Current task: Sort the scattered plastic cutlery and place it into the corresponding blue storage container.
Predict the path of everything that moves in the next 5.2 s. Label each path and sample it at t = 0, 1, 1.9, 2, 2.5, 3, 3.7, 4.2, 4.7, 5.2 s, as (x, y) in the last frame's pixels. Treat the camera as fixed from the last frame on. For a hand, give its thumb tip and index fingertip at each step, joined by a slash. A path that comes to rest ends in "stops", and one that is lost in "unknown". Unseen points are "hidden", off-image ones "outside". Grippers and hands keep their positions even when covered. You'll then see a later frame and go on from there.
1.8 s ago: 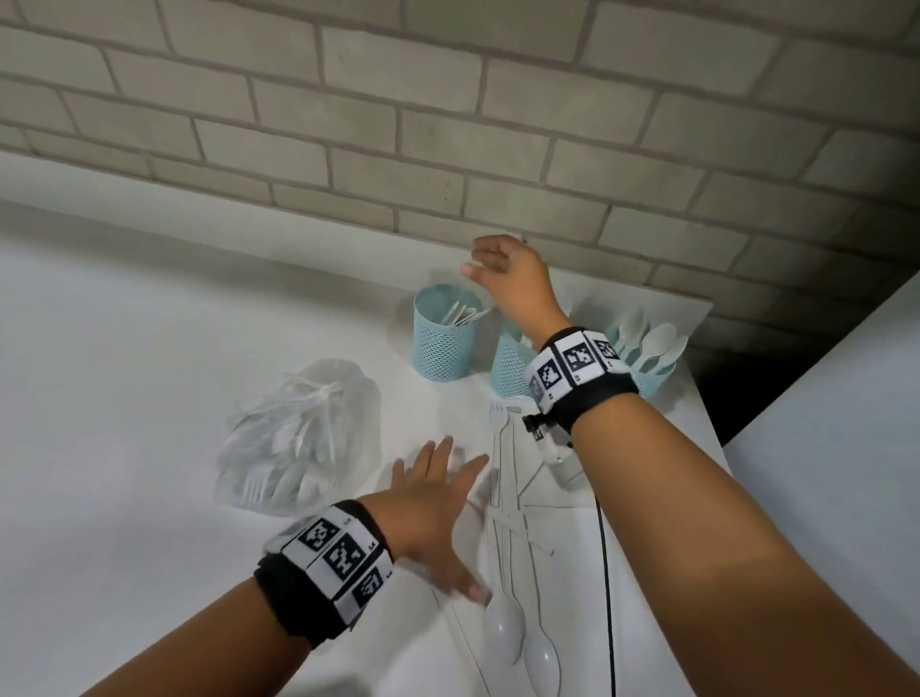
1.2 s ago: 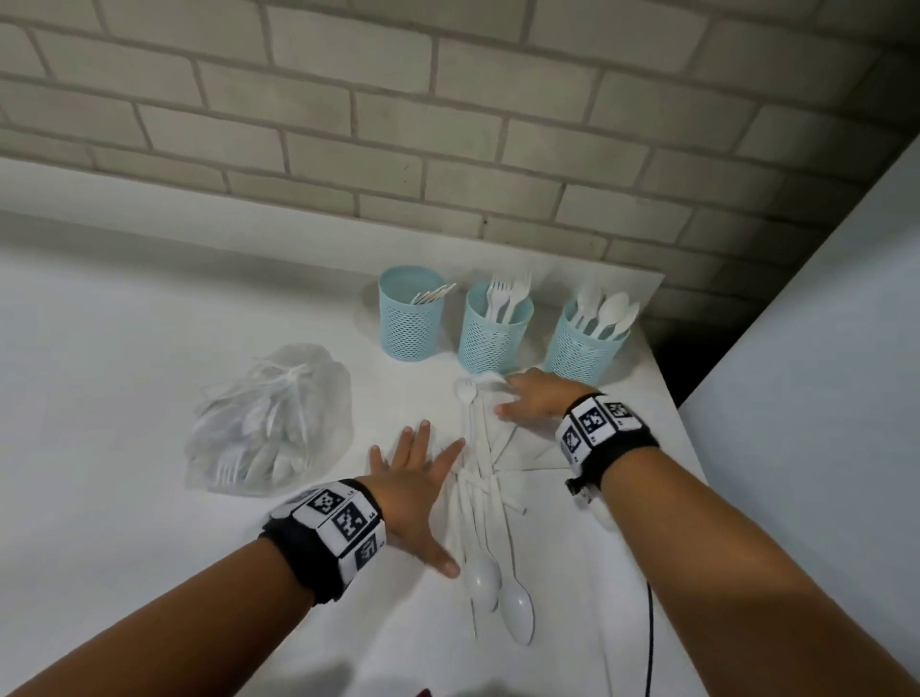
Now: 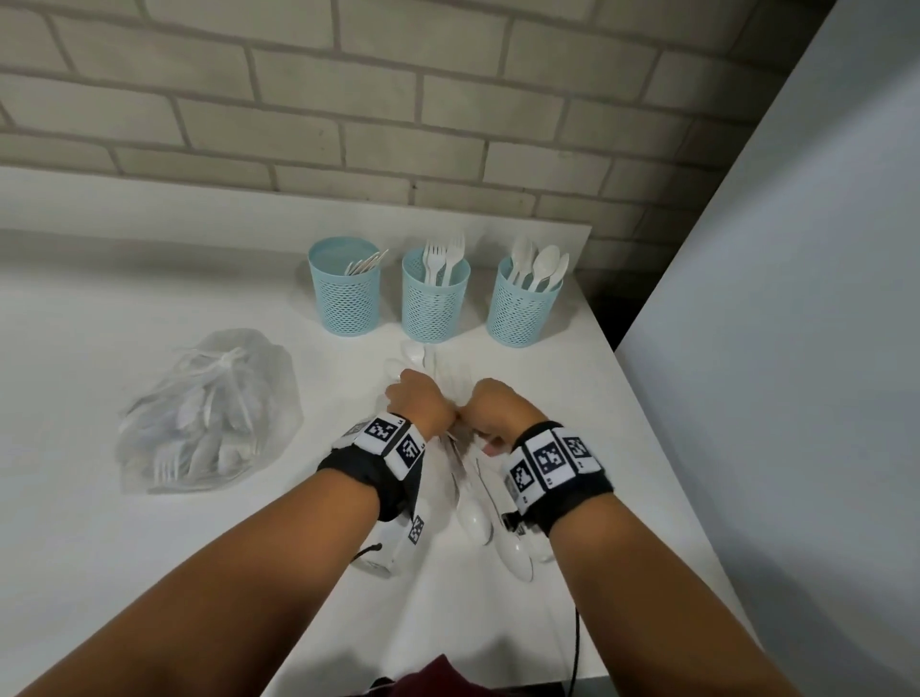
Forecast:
bunch of white plastic knives: (454, 438) (425, 342) (428, 291) (429, 292) (429, 315) (422, 316) (432, 304) stops
small white plastic spoon: hidden (424, 299) (427, 272) (428, 273) (451, 292) (461, 279) (461, 298) (570, 220) (542, 258) (559, 261)
left hand: (453, 409)/(406, 382) (416, 337)/(425, 337) (425, 299)/(443, 308) (427, 298)/(448, 302) (434, 315)/(451, 322) (422, 333)/(433, 345) (426, 317)/(442, 333) (437, 299)/(457, 299) (440, 314)/(450, 295) (441, 300)/(454, 299)
right hand: (456, 423)/(470, 434) (424, 345)/(420, 332) (430, 275)/(425, 280) (430, 277)/(425, 279) (460, 272)/(454, 286) (472, 254)/(475, 257) (480, 277)/(476, 273) (612, 182)/(608, 171) (561, 236)/(559, 226) (452, 219)/(452, 210)

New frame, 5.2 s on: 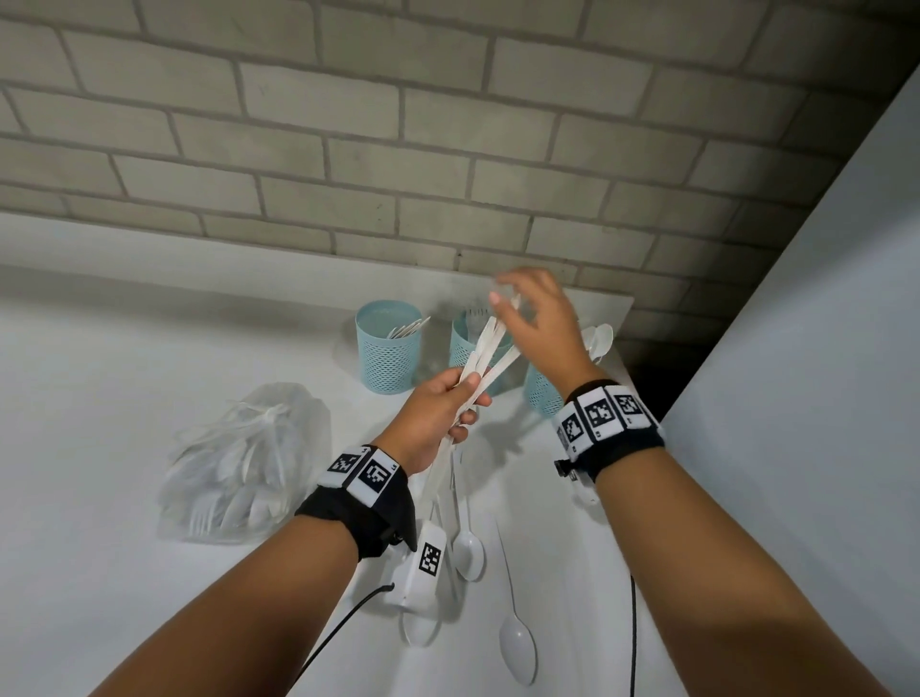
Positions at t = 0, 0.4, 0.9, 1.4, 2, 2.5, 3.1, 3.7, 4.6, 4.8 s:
bunch of white plastic knives: (473, 377) (447, 393) (444, 395) (444, 397) (479, 375) (495, 355) (521, 359) (467, 349) (439, 257) (411, 290)
left hand: (476, 372)/(489, 372) (430, 359)/(462, 379) (431, 361)/(466, 387) (426, 359)/(473, 388) (435, 390)/(456, 401) (397, 356)/(414, 352) (392, 365)/(403, 370) (423, 398)/(455, 413) (396, 377)/(405, 376) (394, 385)/(405, 386)
right hand: (492, 295)/(493, 286) (503, 324)/(511, 349) (480, 360)/(502, 397) (503, 327)/(502, 363) (534, 336)/(526, 328) (482, 352)/(481, 385) (483, 365)/(481, 373) (439, 337)/(429, 357) (427, 237)/(430, 249) (398, 273)/(409, 283)

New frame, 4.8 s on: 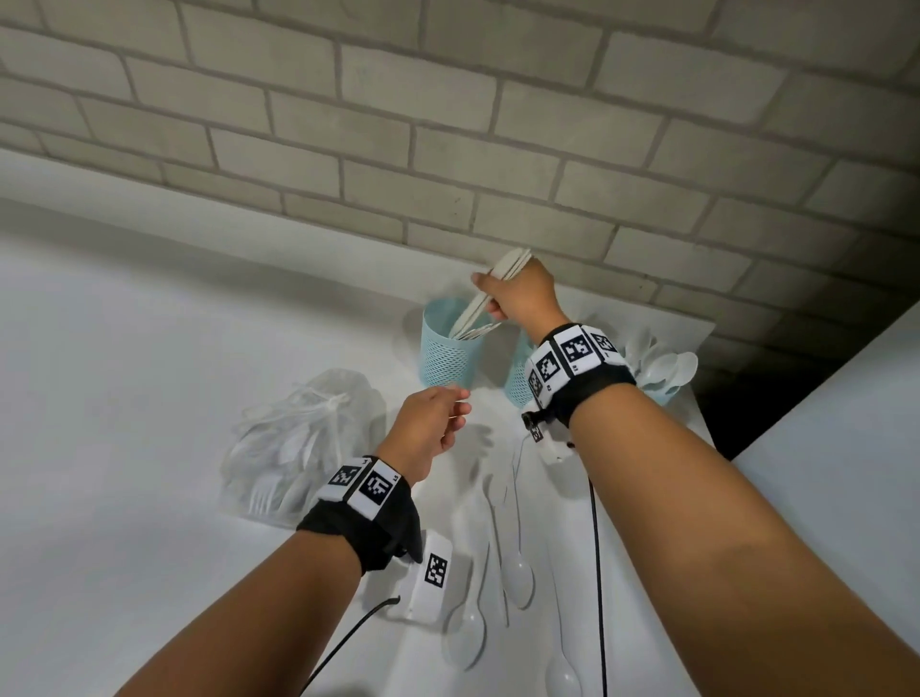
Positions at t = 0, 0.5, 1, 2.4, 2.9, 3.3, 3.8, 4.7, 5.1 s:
bunch of white plastic knives: (489, 293) (467, 330) stops
bunch of white plastic spoons: (513, 575) (513, 575) (520, 578) (489, 518) (498, 501) (490, 473) (489, 449) (500, 487) (508, 492)
pair of white plastic forks: (516, 453) (516, 453) (523, 461) (498, 459) (504, 444) (550, 434) (540, 448) (556, 376) (581, 380)
left hand: (458, 389)/(470, 391) (498, 481)/(466, 489) (514, 538)/(481, 488) (482, 466)/(495, 462) (495, 448)/(514, 446) (488, 430)/(487, 409) (475, 407)/(467, 381) (521, 445)/(528, 436) (536, 463)/(546, 463)
right hand: (475, 273)/(485, 285) (529, 348)/(540, 357) (517, 445)/(530, 452) (487, 485)/(490, 487) (487, 466)/(501, 467) (528, 427)/(528, 436) (516, 428)/(502, 471) (518, 393)/(518, 367) (539, 379)/(545, 385)

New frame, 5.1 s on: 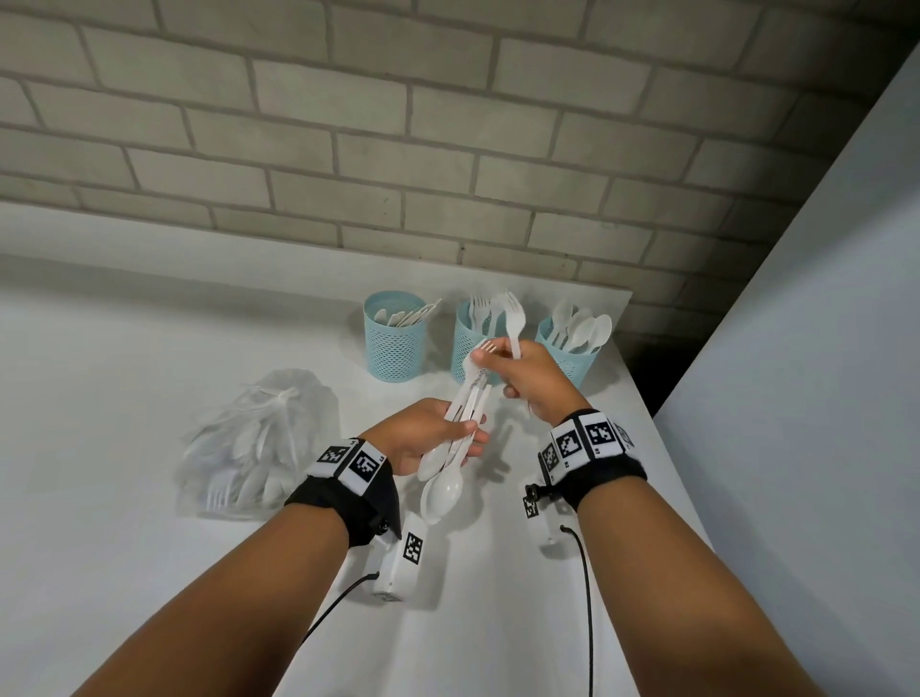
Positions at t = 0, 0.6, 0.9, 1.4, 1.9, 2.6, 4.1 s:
bunch of white plastic spoons: (451, 451) (448, 421) (445, 409) (436, 400) (427, 400) (452, 395) (481, 394)
pair of white plastic forks: (506, 345) (546, 280) (531, 274) (486, 312) stops
left hand: (477, 426)/(486, 424) (458, 395)/(467, 393) (451, 385)/(457, 378) (437, 380)/(439, 368) (420, 375)/(425, 368) (449, 386)/(471, 385) (470, 414)/(485, 412)
right hand: (473, 351)/(478, 356) (547, 266)/(552, 255) (536, 246)/(529, 250) (490, 271)/(499, 257) (449, 427)/(438, 359) (424, 400)/(423, 383) (506, 347)/(497, 358)

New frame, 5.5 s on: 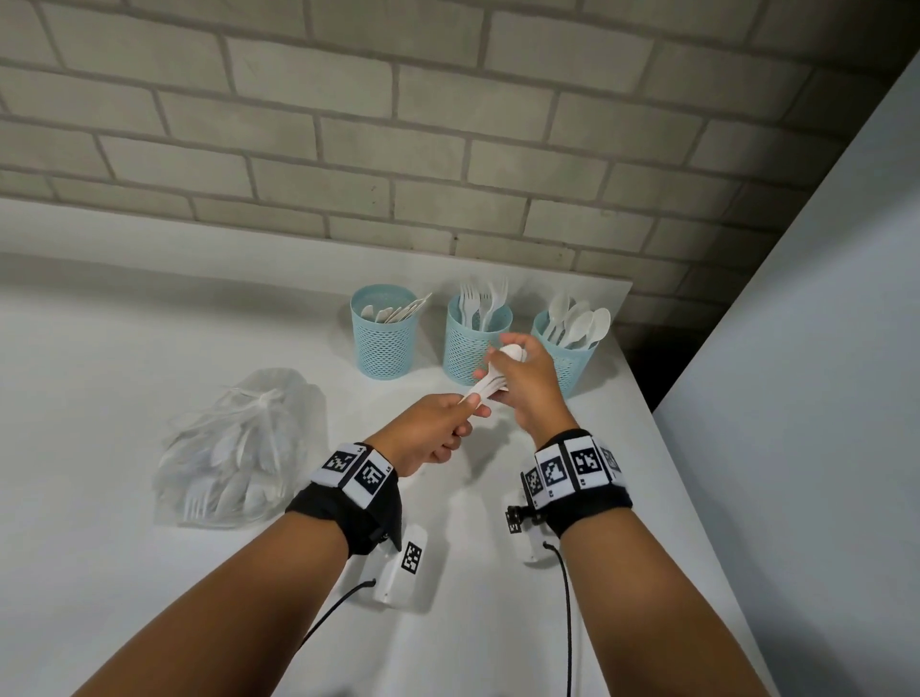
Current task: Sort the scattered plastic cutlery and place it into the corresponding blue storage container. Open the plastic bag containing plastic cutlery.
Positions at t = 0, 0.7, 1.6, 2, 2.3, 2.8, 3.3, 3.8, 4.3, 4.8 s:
clear plastic bag of cutlery: (241, 448) (241, 448) (250, 439) (285, 432) (407, 414) (477, 455) (483, 459) (476, 462) (469, 456) (458, 460)
bunch of white plastic spoons: (493, 377) (582, 311) (586, 335) stops
left hand: (478, 389)/(489, 414) (420, 347)/(436, 361) (266, 418)/(238, 410) (266, 396)/(262, 390) (390, 372)/(404, 359) (474, 436)/(463, 390) (492, 432)/(466, 408) (477, 431)/(463, 422) (474, 430)/(465, 420) (475, 415)/(466, 404)
right hand: (488, 352)/(497, 337) (632, 261)/(631, 257) (540, 291)/(567, 252) (471, 336)/(465, 321) (460, 299)/(449, 291) (495, 383)/(482, 409) (486, 404)/(490, 418) (493, 441)/(490, 408) (470, 430)/(525, 333) (462, 412)/(507, 328)

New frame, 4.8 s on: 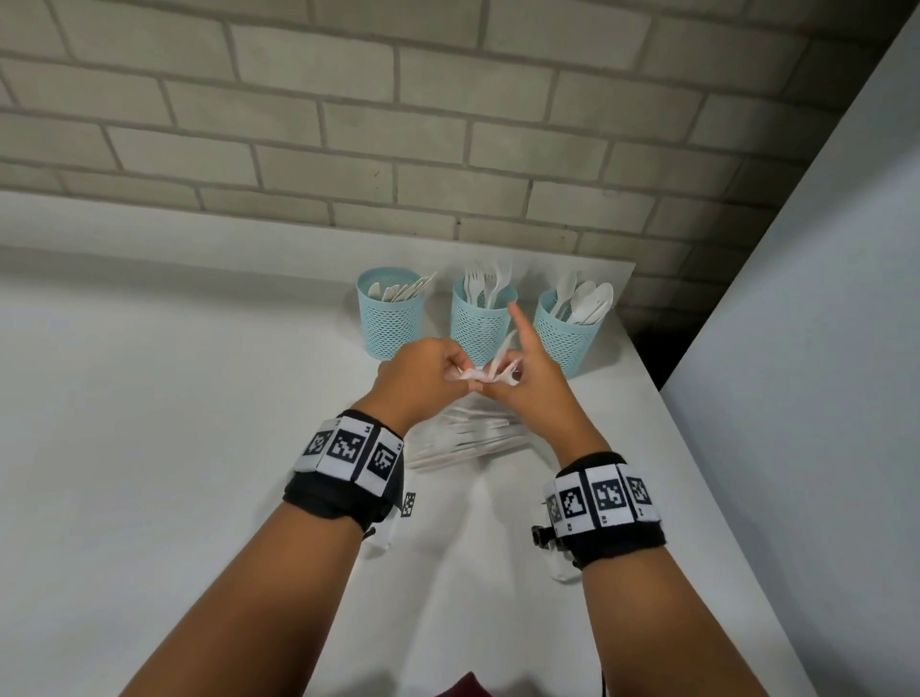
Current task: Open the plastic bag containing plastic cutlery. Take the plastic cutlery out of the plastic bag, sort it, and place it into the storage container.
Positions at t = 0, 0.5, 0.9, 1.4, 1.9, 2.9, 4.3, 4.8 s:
clear plastic bag of cutlery: (469, 427) (469, 403) (470, 418) (465, 428) (470, 427) (452, 418) (459, 416) (462, 416)
left hand: (484, 386)/(475, 375) (449, 309)/(451, 313) (481, 344)/(455, 350) (463, 377)/(451, 377) (463, 357)/(443, 370) (403, 365)/(410, 369) (377, 389)/(383, 379) (422, 412)/(416, 376)
right hand: (471, 383)/(513, 301) (522, 326)/(543, 280) (532, 282)/(512, 279) (470, 385)/(474, 374) (469, 359)/(479, 388) (506, 398)/(501, 393) (534, 402)/(524, 397) (510, 350)/(491, 348)

